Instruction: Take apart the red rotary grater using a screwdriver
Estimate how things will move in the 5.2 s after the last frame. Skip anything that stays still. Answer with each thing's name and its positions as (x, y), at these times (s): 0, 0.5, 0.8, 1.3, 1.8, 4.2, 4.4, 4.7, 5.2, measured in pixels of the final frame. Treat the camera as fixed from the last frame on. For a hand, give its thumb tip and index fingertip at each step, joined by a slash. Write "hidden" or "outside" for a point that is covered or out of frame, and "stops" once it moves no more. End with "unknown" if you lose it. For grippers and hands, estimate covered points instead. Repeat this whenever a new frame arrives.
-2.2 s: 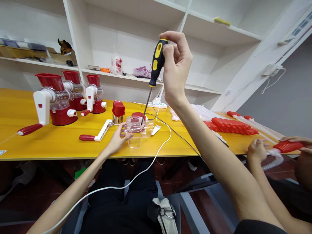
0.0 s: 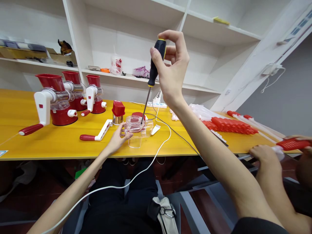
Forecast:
left hand: (133, 133)/(129, 124) (133, 133)/(129, 124) (133, 133)/(129, 124) (133, 133)/(129, 124) (133, 133)/(129, 124) (133, 133)/(136, 123) stops
right hand: (153, 50)/(159, 42) (153, 50)/(160, 42) (159, 51)/(160, 40) (159, 50)/(160, 40) (159, 50)/(160, 40) (158, 55)/(158, 40) (152, 55)/(156, 42) (147, 57)/(154, 39) (149, 54)/(157, 41)

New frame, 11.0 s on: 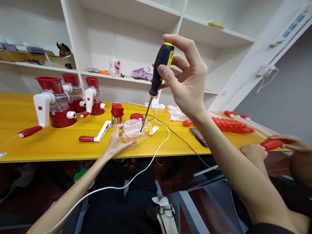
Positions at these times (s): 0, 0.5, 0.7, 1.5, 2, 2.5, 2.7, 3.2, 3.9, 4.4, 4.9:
black and yellow screwdriver: (156, 85) (157, 86) (156, 86) (160, 83) (158, 83) (158, 83) (158, 83) (157, 83) (163, 79) (176, 83) (181, 92)
clear plastic grater housing: (135, 130) (134, 130) (134, 130) (133, 131) (133, 131) (133, 131) (133, 131) (133, 131) (133, 130) (130, 126) (128, 125)
left hand: (135, 141)/(126, 127) (135, 141)/(126, 127) (135, 141)/(125, 127) (134, 139)/(126, 126) (134, 139)/(126, 126) (134, 138)/(126, 126) (134, 138)/(126, 125) (134, 138)/(126, 125) (134, 137)/(126, 125) (131, 133)/(121, 122) (129, 131)/(119, 121)
right hand: (165, 65)/(164, 41) (169, 69)/(170, 41) (169, 69)/(169, 42) (174, 62)/(175, 42) (169, 63)/(173, 42) (167, 64)/(173, 42) (168, 63)/(172, 42) (170, 64)/(171, 42) (175, 58)/(183, 38) (192, 68)/(203, 59) (195, 85)/(208, 78)

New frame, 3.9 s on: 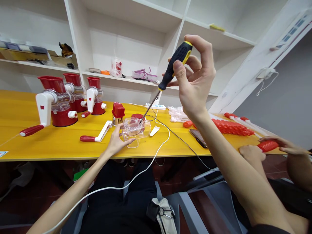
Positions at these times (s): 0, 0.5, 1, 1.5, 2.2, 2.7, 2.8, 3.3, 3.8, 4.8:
black and yellow screwdriver: (166, 81) (178, 85) (183, 94) (176, 117) (181, 121) (180, 121) (181, 121) (183, 121) (185, 121) (177, 122)
clear plastic grater housing: (134, 131) (132, 127) (129, 125) (130, 125) (137, 124) stops
red plastic food pusher: (118, 110) (118, 110) (118, 110) (118, 110) (119, 108) (114, 96) (130, 144) (151, 148) (149, 140) (148, 136)
left hand: (135, 138)/(127, 126) (132, 134)/(123, 122) (130, 132)/(120, 121) (128, 132)/(117, 120) (123, 112)/(117, 104) (114, 102)/(114, 94) (129, 138)/(127, 132) (152, 148)/(148, 143) (151, 145)/(147, 137) (151, 143)/(146, 132)
right hand: (179, 61)/(186, 41) (195, 70)/(205, 61) (197, 87)/(210, 80) (185, 114)/(194, 109) (189, 119)/(197, 114) (189, 119)/(197, 115) (189, 119)/(196, 115) (193, 119)/(200, 115) (197, 119)/(204, 116) (183, 120)/(192, 111)

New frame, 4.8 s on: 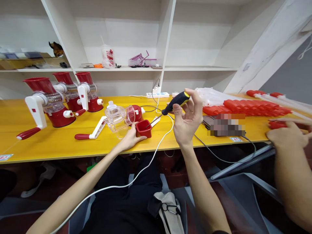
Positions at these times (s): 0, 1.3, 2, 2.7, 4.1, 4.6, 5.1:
black and yellow screwdriver: (168, 109) (182, 105) (180, 107) (151, 71) (88, 61) (95, 62) (96, 63)
clear plastic grater housing: (118, 118) (120, 120) (114, 124) stops
left hand: (147, 136)/(142, 124) (125, 117)/(116, 109) (116, 116)/(118, 106) (107, 113)/(114, 104) (109, 119)/(109, 117) (108, 121)/(109, 120) (109, 121)/(109, 120)
right hand: (175, 105)/(186, 92) (196, 101)/(217, 90) (194, 101)/(214, 91) (162, 48)/(184, 28) (75, 34)/(67, 8) (75, 27)/(77, 18) (82, 29)/(80, 14)

